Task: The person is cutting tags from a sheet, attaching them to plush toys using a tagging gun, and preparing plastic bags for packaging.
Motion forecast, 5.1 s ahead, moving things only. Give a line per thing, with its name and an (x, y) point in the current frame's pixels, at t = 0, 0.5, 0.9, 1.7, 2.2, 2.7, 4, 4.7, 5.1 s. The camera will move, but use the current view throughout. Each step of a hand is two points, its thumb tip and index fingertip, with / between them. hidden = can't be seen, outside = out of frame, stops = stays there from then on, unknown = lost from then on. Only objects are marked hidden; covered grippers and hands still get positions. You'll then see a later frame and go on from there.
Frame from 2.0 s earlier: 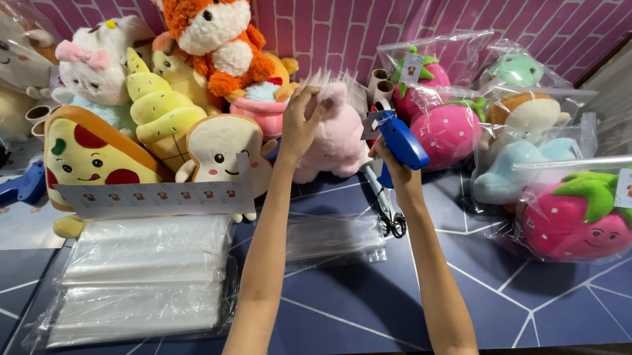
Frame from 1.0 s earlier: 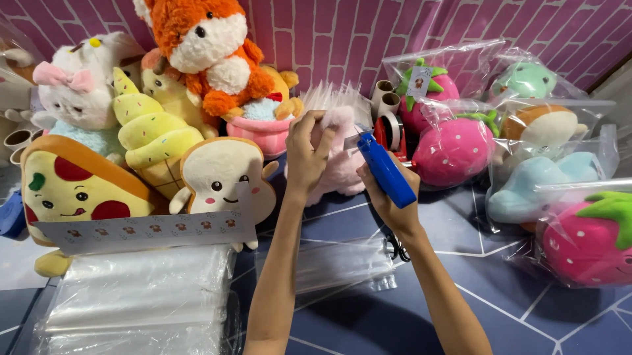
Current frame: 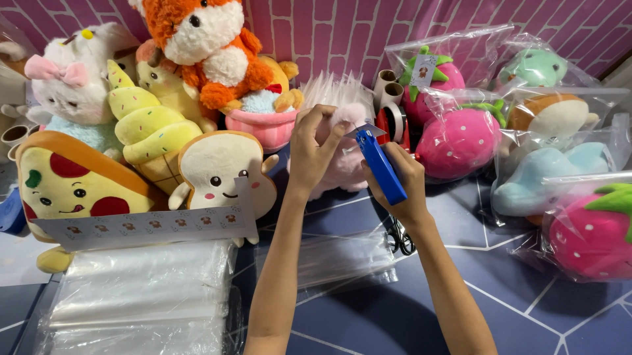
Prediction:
pink bunny plush: (343, 156) (345, 157) (346, 157) (348, 164) (346, 164) (350, 168) (347, 167) (350, 167) (354, 165)
blue tagging gun: (380, 168) (378, 169) (378, 169) (382, 171) (378, 172) (375, 174) (367, 177) (373, 173) (378, 171)
small paper tag with a bear picture: (365, 132) (369, 130) (369, 129) (376, 133) (376, 134) (378, 134) (386, 140) (388, 138) (388, 135)
left hand: (346, 124)/(338, 119) (343, 133)/(345, 120) (347, 131)/(350, 125) (350, 139)/(359, 131) (344, 145)/(354, 113) (351, 130)/(366, 129) (345, 144)/(369, 122) (346, 142)/(363, 133) (353, 138)/(368, 133)
right hand: (365, 161)/(372, 157) (364, 161)/(372, 156) (365, 161)/(373, 157) (368, 161)/(375, 154) (363, 161)/(372, 155) (366, 167)/(376, 154) (366, 158)/(375, 158) (370, 156)/(376, 154) (378, 156)/(384, 157)

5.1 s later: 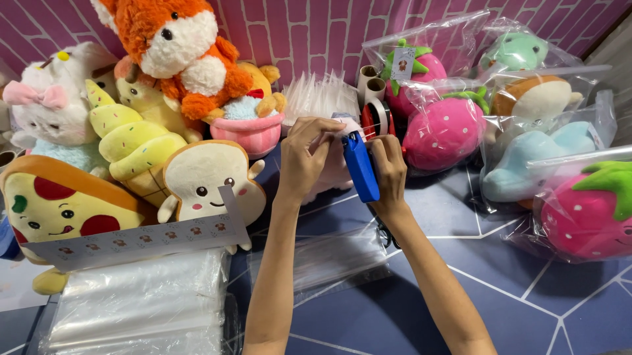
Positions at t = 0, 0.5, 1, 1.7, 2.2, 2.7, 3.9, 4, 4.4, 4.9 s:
pink bunny plush: (334, 164) (335, 164) (338, 163) (335, 162) (334, 163) (331, 165) (327, 164) (311, 157) stops
blue tagging gun: (360, 168) (362, 167) (365, 167) (362, 163) (360, 163) (357, 165) (364, 164) (383, 172) (395, 156) (410, 147)
small paper tag with a bear picture: (367, 130) (367, 129) (369, 128) (367, 124) (365, 124) (362, 126) (348, 129) (300, 124) (328, 124) (328, 121)
left hand: (331, 136)/(344, 130) (334, 135)/(344, 130) (336, 134)/(348, 130) (332, 132)/(345, 121) (333, 128)/(341, 116) (328, 136)/(333, 122) (322, 131)/(315, 122) (277, 125)/(271, 120) (306, 119)/(299, 107) (304, 116)/(299, 108)
right hand: (358, 152)/(365, 153) (361, 149)/(367, 152) (364, 149)/(373, 158) (361, 148)/(368, 150) (357, 147)/(363, 145) (354, 148)/(360, 149) (359, 174)/(363, 154) (375, 179)/(380, 162) (381, 165)/(387, 154) (383, 156)/(392, 151)

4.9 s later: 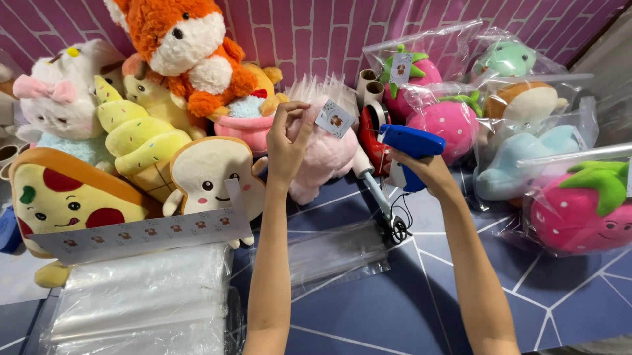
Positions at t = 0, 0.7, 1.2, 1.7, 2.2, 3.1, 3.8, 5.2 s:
blue tagging gun: (411, 145) (473, 197) (449, 200) (443, 196) (445, 203) stops
black-handled scissors: (391, 219) (391, 219) (391, 219) (391, 219) (410, 215) stops
left hand: (312, 114)/(307, 107) (311, 127)/(310, 110) stops
right hand: (384, 154)/(393, 150) (468, 204)/(465, 202) (444, 199)/(453, 195) (442, 203)/(449, 196) (415, 238)/(415, 223) (415, 241)/(415, 227) (418, 233)/(414, 216) (415, 234)/(418, 227)

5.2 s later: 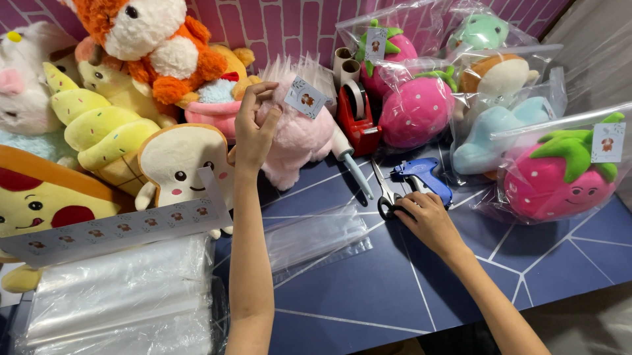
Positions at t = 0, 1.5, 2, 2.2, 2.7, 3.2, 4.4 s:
pink bunny plush: (297, 135) (298, 151) (296, 151) (297, 150) (292, 126) (290, 117) (287, 119)
small paper tag with a bear picture: (306, 99) (310, 117) (312, 119) (311, 114) (301, 93) (288, 66) (286, 69)
black-handled scissors: (386, 193) (373, 197) stops
clear plastic bag: (309, 241) (309, 241) (309, 241) (309, 241) (309, 241) (309, 241) (317, 220)
left hand: (277, 108)/(276, 85) (270, 111)/(255, 72) (285, 126)/(279, 106) (280, 115)/(271, 95) (270, 95)/(253, 78) (263, 111)/(251, 88) (267, 221)/(273, 200)
right hand: (395, 212)/(397, 205) (304, 118)/(305, 92) (314, 122)/(305, 114) (312, 165)/(323, 102) (297, 129)/(317, 81) (317, 126)/(331, 87) (351, 210)/(349, 210)

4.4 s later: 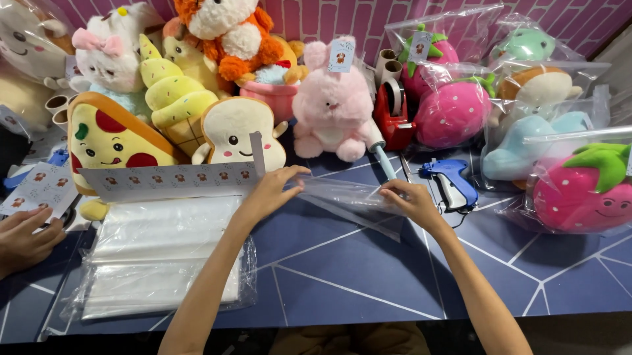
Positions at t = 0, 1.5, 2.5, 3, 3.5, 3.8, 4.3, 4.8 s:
clear plastic bag: (346, 200) (354, 226) (357, 239) (349, 237) (348, 234) (352, 223) (355, 146) (349, 213)
left hand: (303, 189)/(311, 172) (290, 167)/(302, 191) (278, 168)/(313, 179) (298, 179)/(300, 169) (301, 178)/(305, 160) (306, 140)/(314, 123) (302, 86)/(281, 66) (310, 162)/(307, 157)
right hand: (380, 191)/(378, 192) (397, 184)/(402, 200) (399, 177)/(397, 194) (397, 190)/(394, 163) (390, 178)/(387, 164) (396, 136)/(393, 126) (420, 75)/(420, 72) (400, 151)/(396, 161)

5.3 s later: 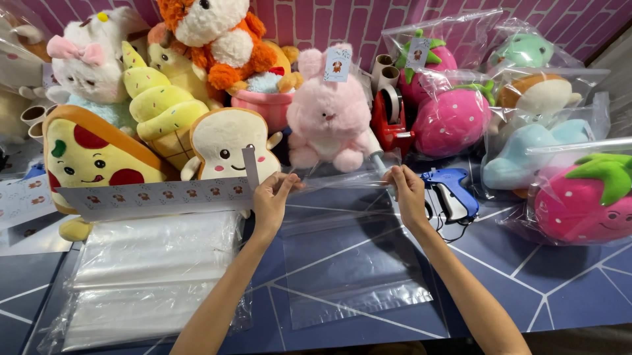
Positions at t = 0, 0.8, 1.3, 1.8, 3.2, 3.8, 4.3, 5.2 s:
pink bunny plush: (329, 113) (329, 113) (334, 109) (353, 59) (350, 109) (345, 107) (357, 104) (340, 121)
small paper tag with a bear picture: (337, 64) (337, 64) (344, 62) (446, 19) (408, 59) (401, 76) (417, 72) (361, 54)
clear plastic bag: (351, 245) (350, 253) (349, 248) (351, 244) (351, 251) (354, 247) (360, 249) (340, 255)
left hand: (296, 173)/(300, 182) (286, 175)/(296, 180) (286, 177)/(296, 180) (289, 182)/(296, 182) (297, 184)/(296, 172) (315, 166)/(303, 148) (321, 154)/(300, 125) (328, 157)/(305, 124)
right hand: (396, 166)/(389, 183) (368, 98)/(371, 82) (347, 115)/(357, 85) (383, 81)/(400, 27) (386, 119)/(383, 68) (379, 128)/(383, 72) (387, 125)/(398, 67) (362, 109)/(371, 91)

